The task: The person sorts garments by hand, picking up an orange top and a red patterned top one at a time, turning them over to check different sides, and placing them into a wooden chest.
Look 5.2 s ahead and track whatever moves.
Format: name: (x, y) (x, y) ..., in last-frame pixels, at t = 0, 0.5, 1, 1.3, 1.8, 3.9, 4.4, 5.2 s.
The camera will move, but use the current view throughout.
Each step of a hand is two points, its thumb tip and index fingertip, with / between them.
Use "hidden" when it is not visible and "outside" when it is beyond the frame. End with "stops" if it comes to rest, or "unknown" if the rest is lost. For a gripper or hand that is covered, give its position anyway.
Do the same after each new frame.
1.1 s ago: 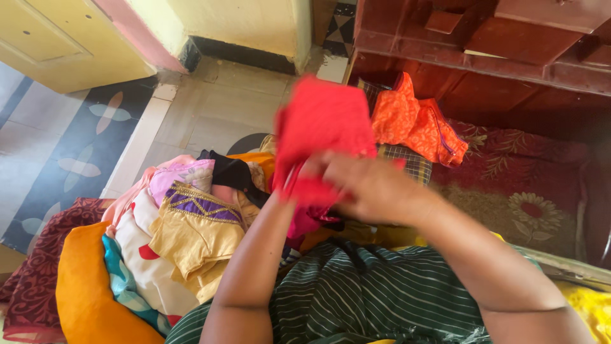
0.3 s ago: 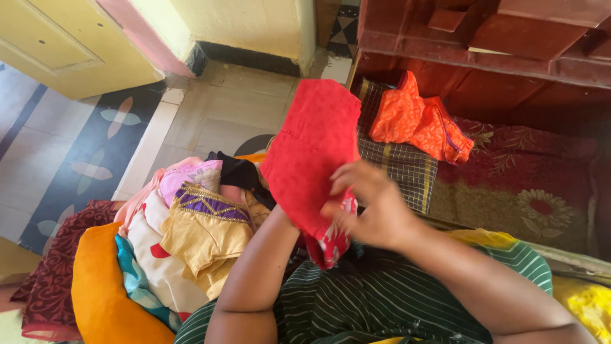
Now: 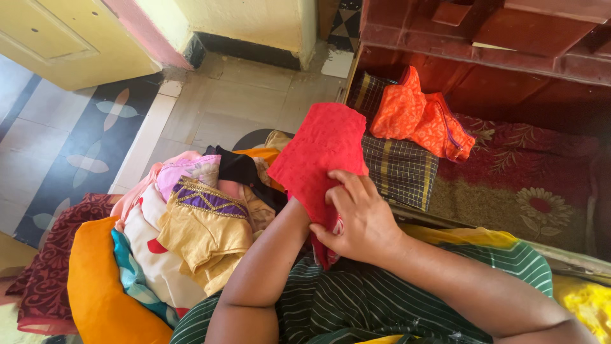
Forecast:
red floral patterned top: (322, 162) (362, 181) (417, 126) (417, 132) (412, 134) (340, 169) (346, 175) (321, 198)
left hand: (359, 157)/(364, 137) (358, 175)/(367, 160) (345, 166)/(353, 152) (338, 164)/(345, 149) (331, 162)/(337, 148) (370, 169)/(377, 154) (377, 171)/(384, 155) (349, 188)/(347, 180)
right hand: (317, 228)/(333, 201) (423, 117)/(412, 113) (532, 78)/(515, 68) (533, 75)/(518, 67) (568, 73)/(548, 68) (346, 195)/(352, 186) (329, 217)/(339, 215) (336, 218)/(332, 158)

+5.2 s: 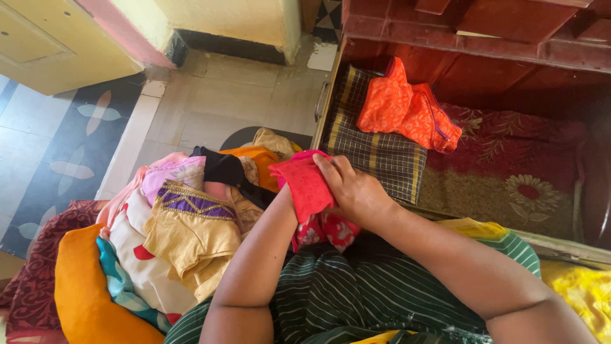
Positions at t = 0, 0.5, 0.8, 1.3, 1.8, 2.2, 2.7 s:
red floral patterned top: (310, 196) (328, 165) (351, 135) (363, 121) (372, 128) (370, 145) (336, 171)
left hand: (339, 184)/(336, 176) (267, 159)/(267, 157) (264, 170)/(262, 164) (294, 136)/(313, 93) (337, 154)/(355, 148) (333, 161)/(344, 150) (334, 141)/(335, 132)
right hand: (325, 215)/(319, 155) (342, 158)/(348, 146) (375, 107)/(365, 105) (400, 90)/(377, 93) (394, 94)/(369, 99) (377, 108)/(365, 116) (358, 136)/(357, 135)

